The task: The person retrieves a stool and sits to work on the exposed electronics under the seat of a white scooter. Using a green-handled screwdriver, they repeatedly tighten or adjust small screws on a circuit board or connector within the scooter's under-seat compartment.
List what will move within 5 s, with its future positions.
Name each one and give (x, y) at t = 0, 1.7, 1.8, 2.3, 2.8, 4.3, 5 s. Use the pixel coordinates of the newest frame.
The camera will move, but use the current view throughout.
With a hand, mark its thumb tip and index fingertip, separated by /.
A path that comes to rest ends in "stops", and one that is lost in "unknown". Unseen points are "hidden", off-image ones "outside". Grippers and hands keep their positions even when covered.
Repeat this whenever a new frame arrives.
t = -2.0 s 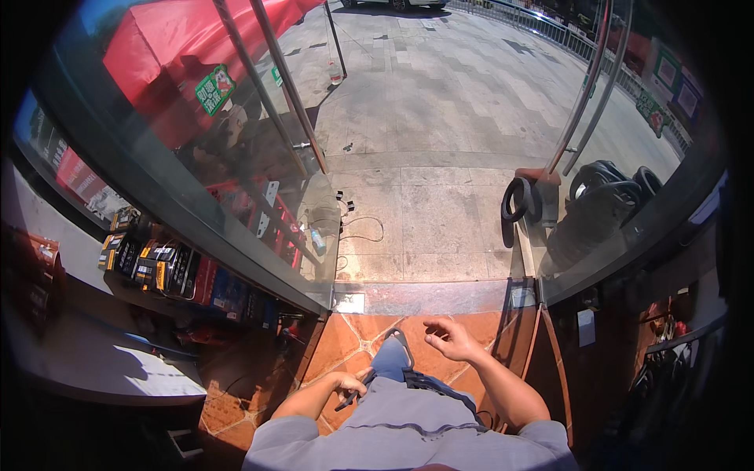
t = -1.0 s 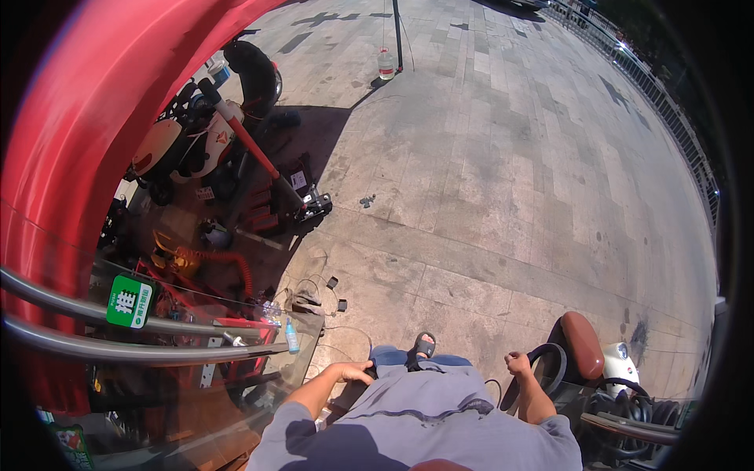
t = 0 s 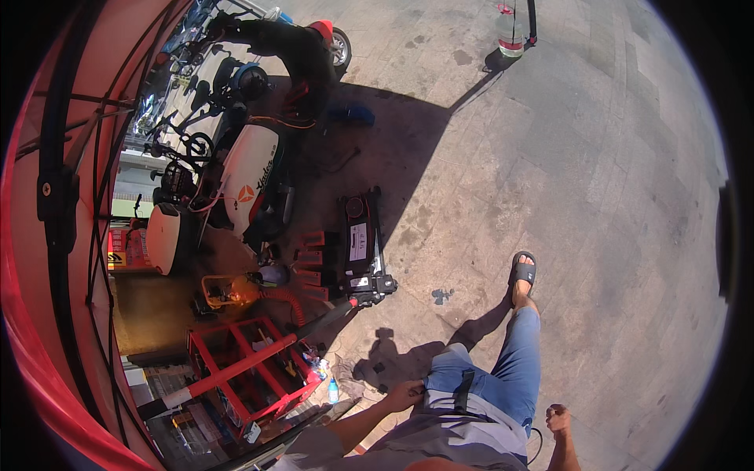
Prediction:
left hand: (420, 397)/(425, 388) (139, 72)/(137, 70) (138, 76)/(137, 75) (137, 105)/(136, 104) (157, 104)/(155, 104) (214, 183)/(213, 184) (248, 162)/(247, 168)
right hand: (549, 409)/(548, 408) (150, 16)/(141, 19) (152, 24)/(145, 27) (159, 58)/(154, 61) (159, 54)/(154, 57) (264, 91)/(269, 91) (253, 169)/(258, 170)

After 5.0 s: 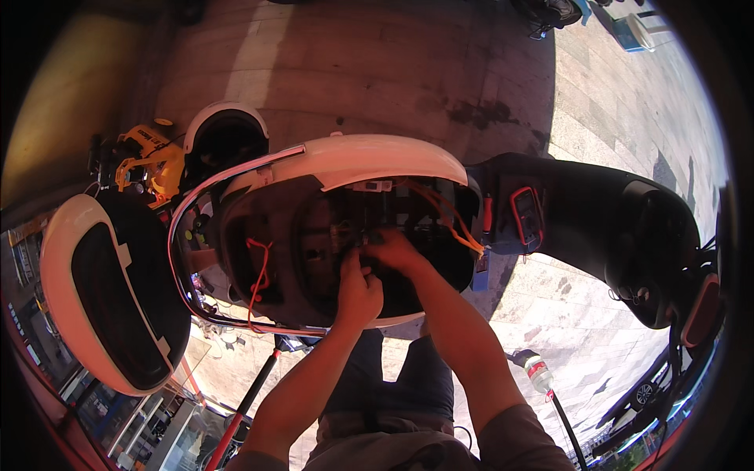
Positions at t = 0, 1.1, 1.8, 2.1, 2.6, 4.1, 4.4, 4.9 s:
green-handled screwdriver: hidden (406, 224) (403, 249) (404, 255) (409, 271) (439, 234) (440, 215) (440, 214)
left hand: (370, 277)/(359, 250) (370, 262)/(366, 257) (373, 269)/(372, 265) (371, 273)/(371, 264) (372, 278)/(376, 269) (349, 389)/(341, 380) (367, 423)/(366, 420) (400, 405)/(397, 400)
right hand: (361, 249)/(362, 241) (393, 236)/(392, 224) (396, 255)/(398, 240) (395, 262)/(397, 244) (399, 280)/(399, 263) (424, 237)/(429, 222) (426, 222)/(434, 205) (426, 221)/(437, 201)

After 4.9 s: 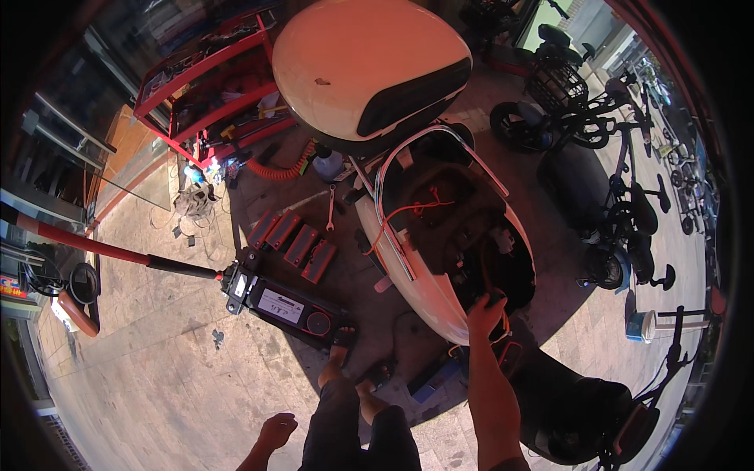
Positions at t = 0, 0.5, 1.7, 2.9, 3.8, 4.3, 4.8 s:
green-handled screwdriver: (495, 298) (514, 310) (109, 299) (81, 38) (147, 10) hidden hidden
left hand: (296, 423)/(292, 418) (273, 435)/(273, 432) (133, 382)/(138, 383) (87, 100)/(89, 103) (154, 15)/(154, 18) (163, 11)/(164, 14) (171, 11)/(172, 16)
right hand: (487, 294)/(497, 291) (508, 305)/(515, 300) (109, 305)/(108, 298) (80, 42)/(80, 39) (145, 11)/(149, 8) outside outside

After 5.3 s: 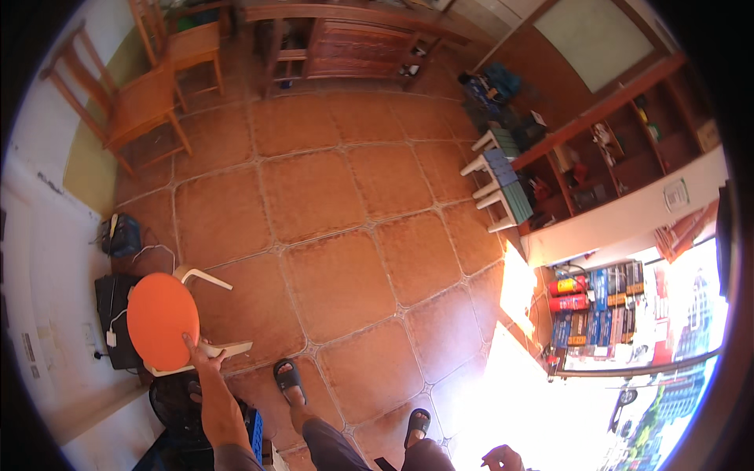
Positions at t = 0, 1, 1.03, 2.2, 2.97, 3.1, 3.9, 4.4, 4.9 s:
round orange stool with wooden legs: (163, 321) (572, 405) (574, 410) (612, 418) (615, 377) (615, 371) (610, 333) (606, 332) (604, 336)
green-handled screwdriver: hidden hidden hidden hidden (597, 430) (597, 431) hidden hidden (624, 344)
left hand: (184, 336)/(202, 339) (560, 408)/(552, 409) (562, 412)/(555, 412) (604, 419)/(601, 419) (611, 380)/(608, 381) (612, 374)/(609, 375) (608, 342)/(606, 342) stops
right hand: (491, 453)/(488, 454) outside outside (567, 463)/(565, 464) (597, 430)/(597, 429) (596, 430)/(596, 429) (614, 386)/(614, 387) (621, 361)/(621, 362) (624, 344)/(624, 345)

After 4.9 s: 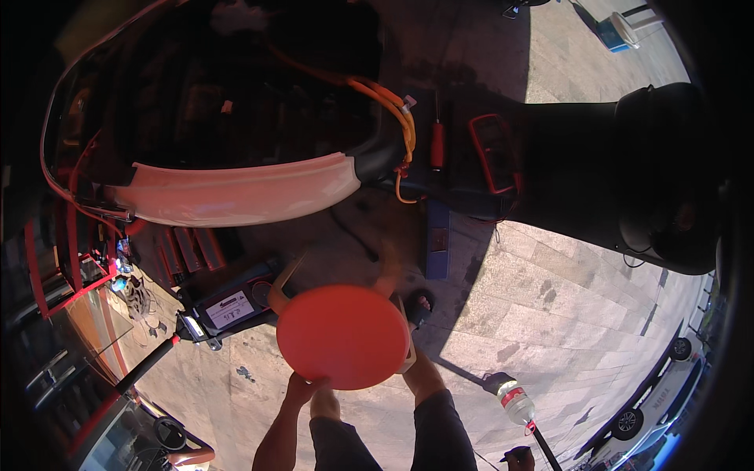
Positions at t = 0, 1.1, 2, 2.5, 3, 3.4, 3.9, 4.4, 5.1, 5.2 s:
round orange stool with wooden legs: (343, 337) (342, 333) (341, 299) stops
green-handled screwdriver: (515, 456) (519, 442) (516, 378) (516, 371) (516, 368) (508, 297) (583, 212) (586, 368) (604, 373) (600, 334)
small white wire connector: (226, 107) (226, 107) (226, 107) (226, 107) (226, 107) (226, 107) hidden hidden (265, 112) (262, 114)
left hand: (328, 379)/(314, 361) (385, 352)/(341, 316) (300, 267)/(305, 257) (302, 271)/(307, 257) (301, 284)/(308, 266) (210, 250)/(223, 219) (251, 132)/(255, 128) (256, 132)/(265, 129) (263, 123)/(273, 112) (260, 125)/(267, 117)
right hand: (509, 457)/(505, 459) (511, 436)/(517, 428) (512, 377)/(514, 369) (508, 370)/(510, 364) (508, 365)/(509, 358) (492, 293)/(491, 276) (549, 210)/(556, 177) (566, 357)/(581, 341) (577, 374)/(632, 318) (567, 337)/(617, 264)

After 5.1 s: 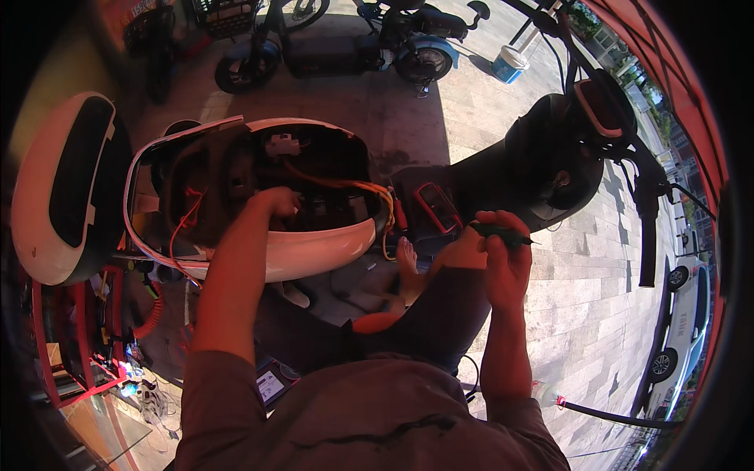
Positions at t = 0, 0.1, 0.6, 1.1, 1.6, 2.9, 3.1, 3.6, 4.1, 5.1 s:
green-handled screwdriver: (501, 234) (489, 225) (342, 192) (321, 206) (322, 204) (308, 215) (308, 215) (308, 216) (319, 210) (327, 201)
small white wire connector: (295, 210) (294, 211) (294, 227) (287, 218) (279, 215) (292, 214) (292, 216) (291, 216) (292, 219) (295, 225)
left hand: (292, 218)/(295, 211) (291, 220)/(292, 214) (297, 231)/(297, 231) (284, 232)/(287, 228) (276, 231)/(282, 226) (273, 229)/(278, 209) (272, 230)/(278, 211) (271, 230)/(278, 214) (296, 227)/(296, 230) (294, 233)/(292, 236)
right hand: (491, 239)/(496, 214) (478, 230)/(481, 204) (331, 198)/(329, 187) (306, 218)/(304, 204) (307, 210)/(310, 203) (295, 222)/(295, 213) (296, 222)/(295, 212) (295, 224)/(294, 213) (304, 216)/(307, 207) (314, 207)/(315, 199)

